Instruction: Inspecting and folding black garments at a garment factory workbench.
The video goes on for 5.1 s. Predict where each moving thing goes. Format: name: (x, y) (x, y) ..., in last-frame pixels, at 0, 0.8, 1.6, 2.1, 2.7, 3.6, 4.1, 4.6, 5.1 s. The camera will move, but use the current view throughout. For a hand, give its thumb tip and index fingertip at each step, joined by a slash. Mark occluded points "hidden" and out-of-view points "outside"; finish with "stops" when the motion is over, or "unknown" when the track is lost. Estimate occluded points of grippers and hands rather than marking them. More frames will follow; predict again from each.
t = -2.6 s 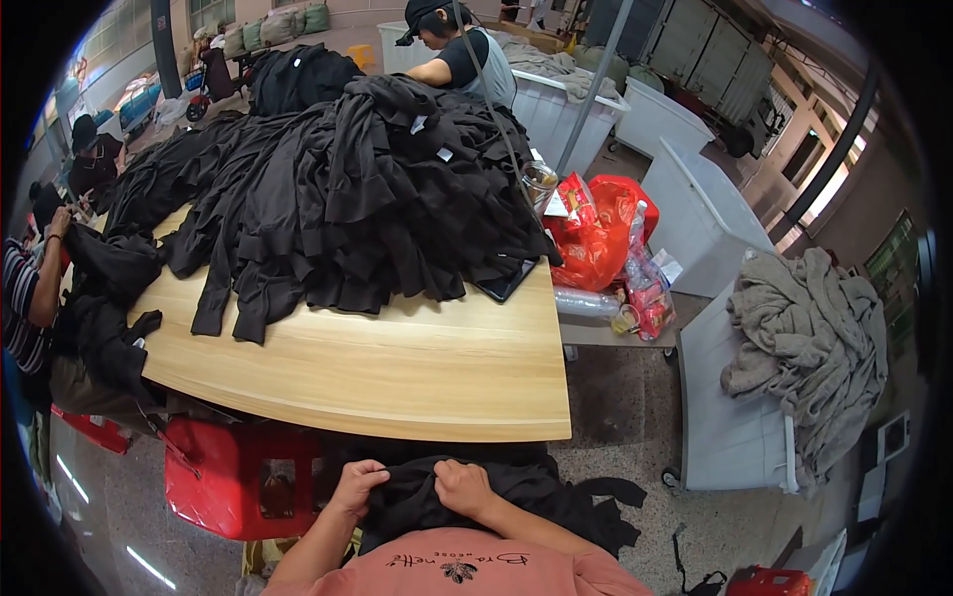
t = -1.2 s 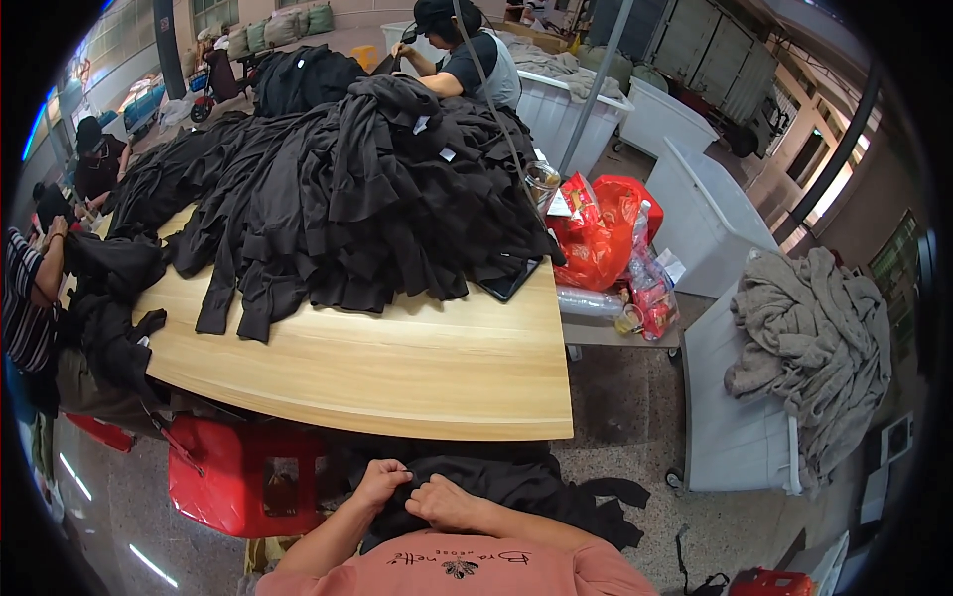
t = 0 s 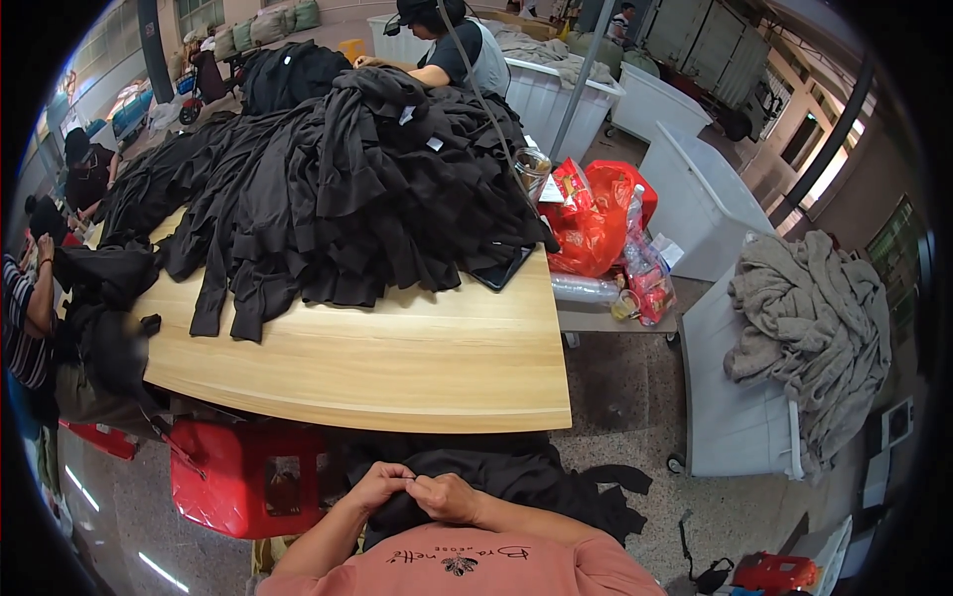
black buttoned garment: (469, 483) (471, 482) (472, 493) (462, 485) (464, 493) (670, 526) (589, 557) (595, 549) (595, 549)
black buttoned garment: hidden hidden hidden hidden hidden (486, 482) (486, 482) (453, 478) (462, 487)
left hand: (410, 481)/(414, 482) (409, 487)/(409, 485) (407, 481)/(405, 480) (411, 466)/(407, 465) (415, 483)/(413, 473) outside (549, 536)/(560, 526) (380, 479)/(376, 457) (402, 514)/(386, 510)
right hand: (416, 495)/(410, 489) (417, 489)/(412, 484) (418, 487)/(420, 481) (424, 471)/(429, 466) (434, 472)/(433, 468) (518, 562)/(525, 551) (546, 588)/(554, 584) (468, 475)/(480, 448) (474, 457)/(473, 452)

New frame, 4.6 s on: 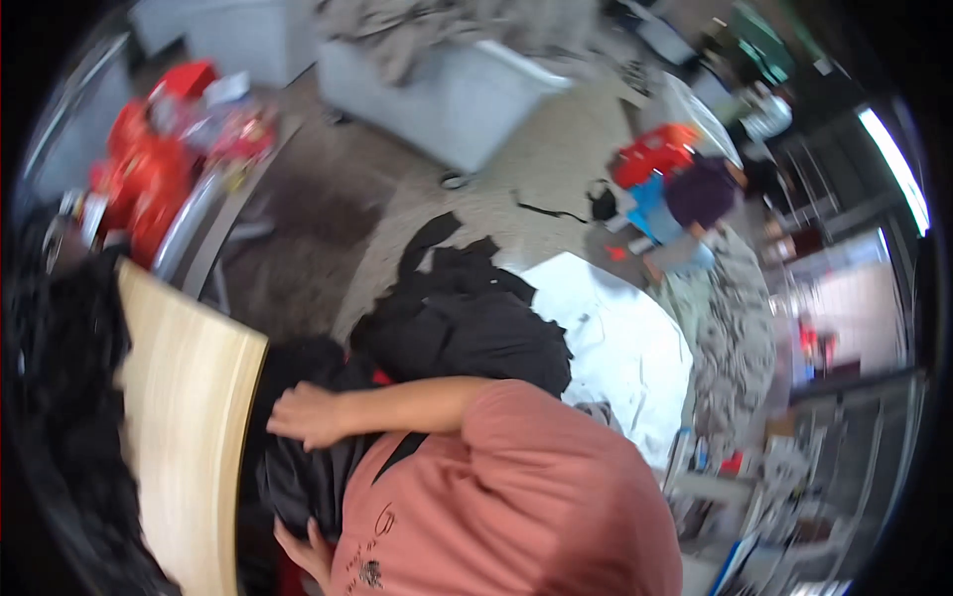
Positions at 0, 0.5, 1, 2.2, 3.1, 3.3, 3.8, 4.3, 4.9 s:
black buttoned garment: (310, 462) (315, 467) (304, 471) (304, 514) (302, 496) (306, 477) (307, 472) (324, 399) (321, 400)
left hand: (303, 522)/(281, 517) (331, 531)/(326, 540) (350, 525)/(347, 522) (376, 545)/(361, 539) (360, 516)/(356, 502) (360, 515)/(356, 502) (359, 516)/(353, 505) (296, 448)/(290, 429) (285, 453)/(281, 440)
right hand: (308, 449)/(282, 427) (291, 435)/(287, 432) (372, 418)/(386, 407) (305, 463)/(273, 486) (311, 482)/(283, 490) (297, 434)/(280, 437) (325, 430)/(316, 435) (322, 456)/(320, 452) (312, 462)/(313, 454)

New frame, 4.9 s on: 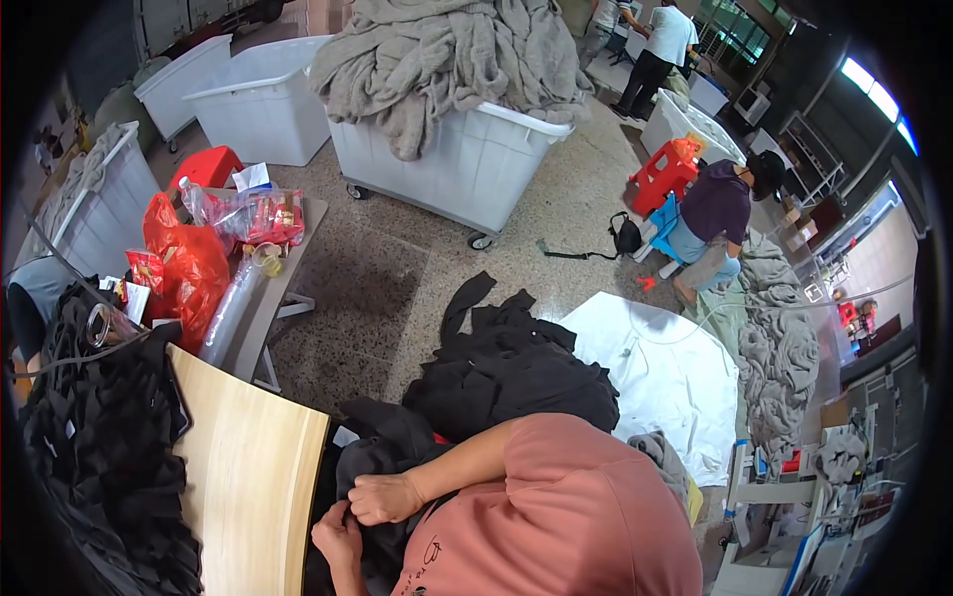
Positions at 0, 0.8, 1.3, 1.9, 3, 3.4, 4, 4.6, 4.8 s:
black buttoned garment: (380, 465) (376, 469) (376, 479) (365, 481) (370, 480) (372, 478) (371, 478) (372, 489) (364, 499)
left hand: (347, 517)/(343, 504) (341, 516)/(342, 511) (348, 531)/(347, 524) (339, 550)/(337, 548) (355, 552)/(356, 540) (359, 550)/(360, 546) (365, 551)/(363, 546) (376, 547)/(369, 546) (380, 543)/(371, 541)
right hand: (376, 522)/(376, 514) (370, 528)/(362, 522) (374, 553)/(371, 548) (370, 573)/(366, 567) (368, 558)/(369, 553) (369, 544)/(367, 544) (377, 547)/(372, 545) (387, 544)/(375, 548) (383, 535)/(376, 541)

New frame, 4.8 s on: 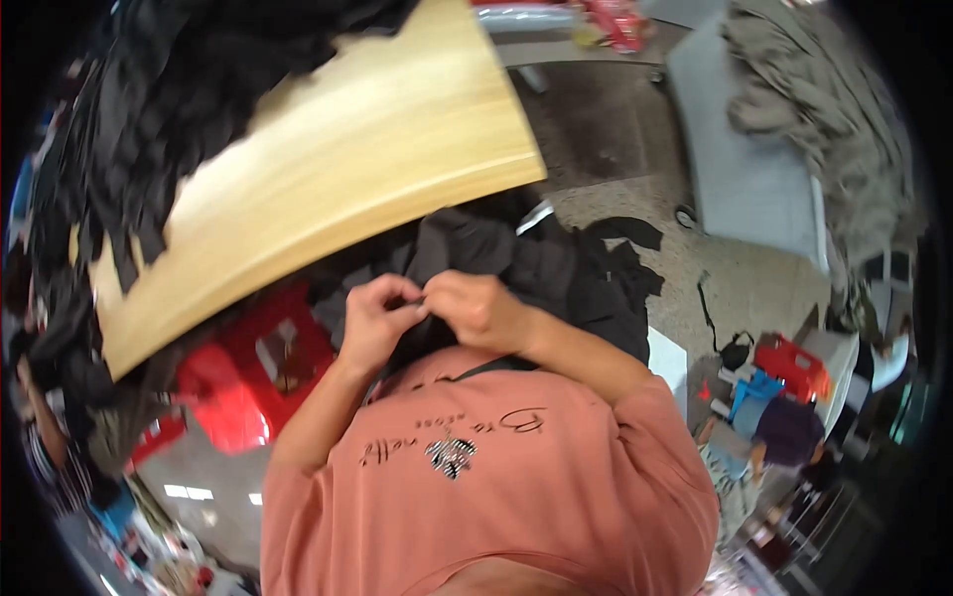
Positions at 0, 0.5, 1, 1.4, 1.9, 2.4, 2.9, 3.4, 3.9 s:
black buttoned garment: (469, 265) (440, 273) (429, 276) (432, 279) (433, 279) (430, 276) (441, 298) (448, 299) (435, 296)
left hand: (423, 311)/(418, 301) (417, 310)/(414, 303) (417, 312)/(415, 306) (423, 316)/(421, 307) (422, 315)/(421, 310) (418, 302)/(419, 302) (403, 286)/(397, 278) (422, 295)/(421, 291) (418, 286)/(420, 279)
right hand: (444, 311)/(433, 309) (433, 310)/(437, 301) (443, 308)/(439, 299) (447, 307)/(439, 300) (447, 311)/(445, 309) (446, 303)/(455, 307) (469, 263)/(484, 262) (472, 265)/(484, 263) (447, 304)/(440, 296)

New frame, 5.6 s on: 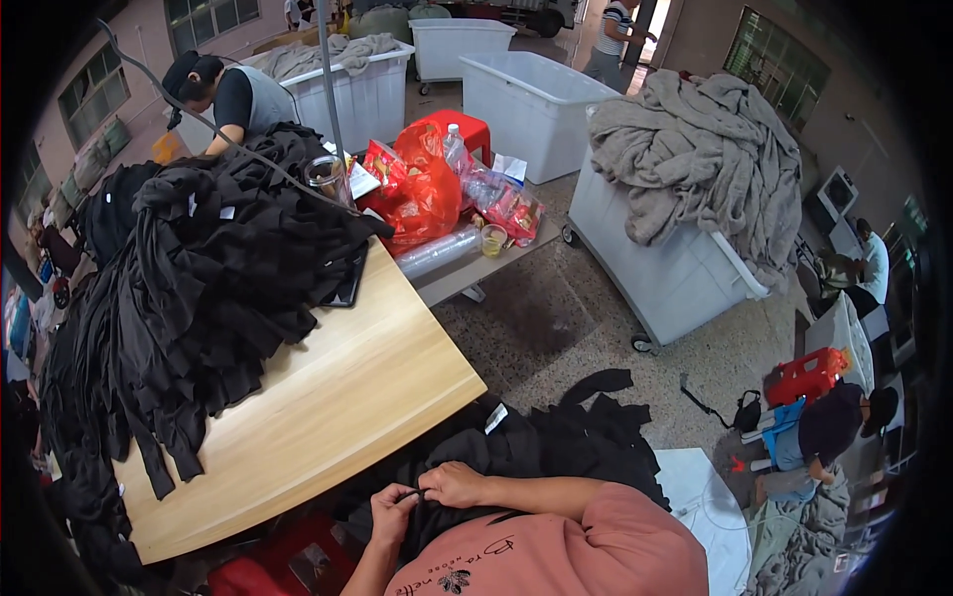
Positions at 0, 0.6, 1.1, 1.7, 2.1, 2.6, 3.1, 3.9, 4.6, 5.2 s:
black buttoned garment: (454, 469) (441, 479) (440, 501) (435, 500) (431, 497) (433, 499) (436, 498) (440, 501) (435, 499) (429, 497)
left hand: (420, 498)/(419, 496) (422, 485)/(418, 481) (405, 494)/(400, 490) (397, 488)/(398, 489) (411, 485)/(410, 488) (416, 498)/(420, 497) (420, 502)/(421, 498) (418, 503)/(417, 501) (409, 489)/(406, 484) (402, 504)/(397, 496)
right hand: (426, 497)/(430, 491) (432, 477)/(434, 477) (450, 471)/(447, 468) (451, 470)/(443, 465) (433, 509)/(421, 509) (435, 499)/(422, 499) (435, 493)/(420, 496) (433, 492)/(423, 493) (429, 481)/(429, 480) (428, 497)/(422, 492)

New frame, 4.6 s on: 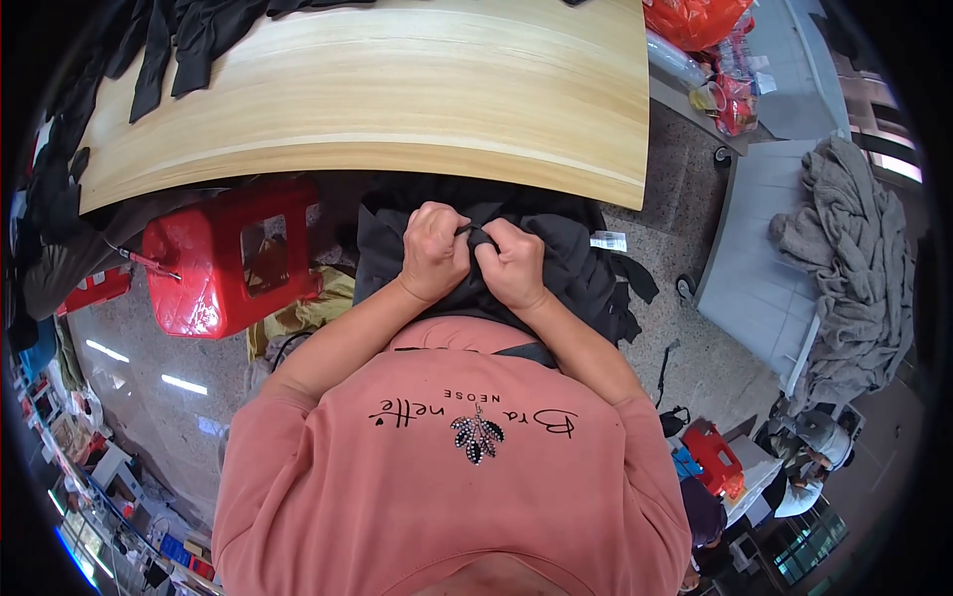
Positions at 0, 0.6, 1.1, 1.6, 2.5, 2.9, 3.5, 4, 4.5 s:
black buttoned garment: (476, 265) (490, 268) (672, 420) (608, 378) (603, 307) (603, 307) hidden hidden hidden
black buttoned garment: hidden hidden (507, 252) (507, 252) (465, 283) (448, 282) (435, 281) (439, 267) (414, 263)
left hand: (454, 231)/(460, 225) (443, 248)/(449, 236) (602, 589)/(605, 573) (599, 370)/(612, 359) (338, 328)/(345, 308) (356, 301)/(351, 281) (356, 236)/(352, 216) (358, 248)/(367, 242) (319, 222)/(338, 210)
right hand: (486, 240)/(485, 238) (486, 265)/(487, 256) (687, 302)/(729, 294) (546, 402)/(555, 394) (587, 346)/(586, 315) (485, 242)/(481, 233) (562, 303)/(562, 298) (556, 265)/(566, 241) (498, 296)/(489, 274)

